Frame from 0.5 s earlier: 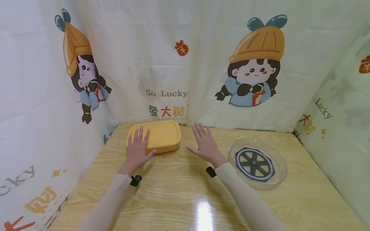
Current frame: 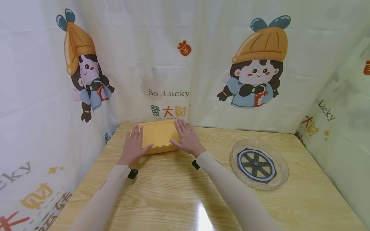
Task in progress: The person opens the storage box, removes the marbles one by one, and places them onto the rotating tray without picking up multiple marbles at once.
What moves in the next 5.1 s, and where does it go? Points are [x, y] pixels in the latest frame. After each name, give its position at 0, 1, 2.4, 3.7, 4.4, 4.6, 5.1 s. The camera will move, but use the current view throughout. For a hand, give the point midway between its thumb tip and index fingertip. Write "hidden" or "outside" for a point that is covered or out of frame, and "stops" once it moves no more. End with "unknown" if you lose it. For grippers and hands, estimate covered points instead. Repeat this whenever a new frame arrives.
yellow storage box: [158, 144] [157, 144] [173, 148] [183, 155] [190, 156] [191, 157] [194, 156]
yellow box lid: [157, 134] [157, 134] [172, 140] [183, 148] [189, 150] [190, 151] [194, 151]
left hand: [146, 137] [148, 142] [168, 150] [181, 165] [193, 168] [195, 168] [203, 166]
right hand: [171, 131] [165, 142] [184, 144] [197, 143] [197, 144] [198, 146] [204, 154]

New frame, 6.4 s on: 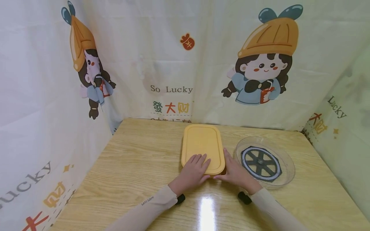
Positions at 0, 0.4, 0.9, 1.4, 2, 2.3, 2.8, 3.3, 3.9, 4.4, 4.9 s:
yellow box lid: [203, 148] [203, 149] [203, 148] [203, 145] [203, 135] [199, 129] [186, 121] [168, 120] [155, 130] [154, 137] [155, 141]
left hand: [210, 170] [209, 172] [208, 172] [210, 165] [208, 145] [201, 135] [182, 120] [151, 113] [133, 132] [133, 145] [130, 155]

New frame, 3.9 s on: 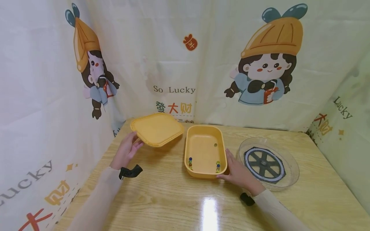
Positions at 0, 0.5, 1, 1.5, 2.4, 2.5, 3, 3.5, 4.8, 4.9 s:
yellow storage box: [205, 152] [205, 152] [205, 152] [205, 152] [205, 152] [205, 152] [205, 151] [209, 155] [213, 158] [213, 158]
yellow box lid: [157, 130] [156, 136] [157, 141] stops
left hand: [136, 132] [136, 145] [133, 155] [126, 156] [182, 143] [185, 146] [188, 150] [191, 155] [194, 158] [195, 158]

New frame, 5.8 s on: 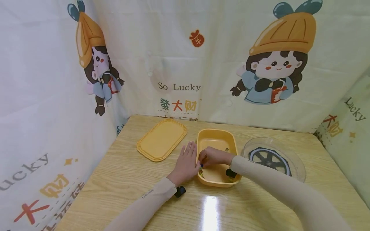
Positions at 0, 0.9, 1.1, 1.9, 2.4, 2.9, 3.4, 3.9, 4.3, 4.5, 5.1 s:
blue marble: [202, 165] [211, 152] [220, 147] [265, 140] [270, 145] [270, 150] [270, 151] stops
left hand: [198, 154] [199, 145] [200, 144] unknown
right hand: [201, 168] [211, 154] [220, 149] [265, 141] [271, 146] [271, 151] [271, 152] [271, 152] [273, 149] [270, 144] [231, 147]

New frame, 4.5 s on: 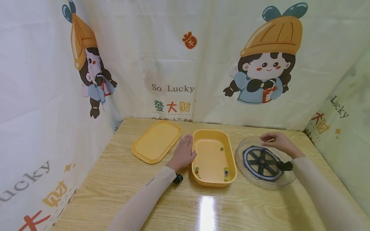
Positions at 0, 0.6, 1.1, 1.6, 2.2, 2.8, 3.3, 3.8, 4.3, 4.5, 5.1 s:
green marble: [197, 169] [197, 169] [197, 169] [197, 169] [197, 169] [199, 167] [200, 164] [203, 153] [217, 144] [225, 141] [250, 142]
right hand: [263, 142] [226, 147] [207, 161] [200, 165] [197, 170] [197, 170] [200, 166] [203, 156] [217, 146] [226, 143] [251, 144]

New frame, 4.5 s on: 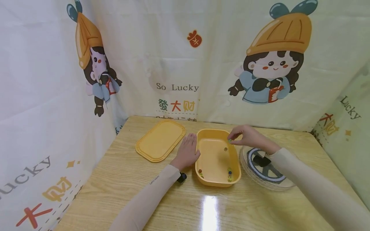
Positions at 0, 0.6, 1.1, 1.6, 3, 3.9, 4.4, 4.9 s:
green marble: [230, 141] [255, 142] [255, 151] [253, 153] hidden hidden hidden hidden
right hand: [230, 143] [256, 144] [257, 152] [255, 155] [248, 144] [205, 160] [202, 167] [200, 170]

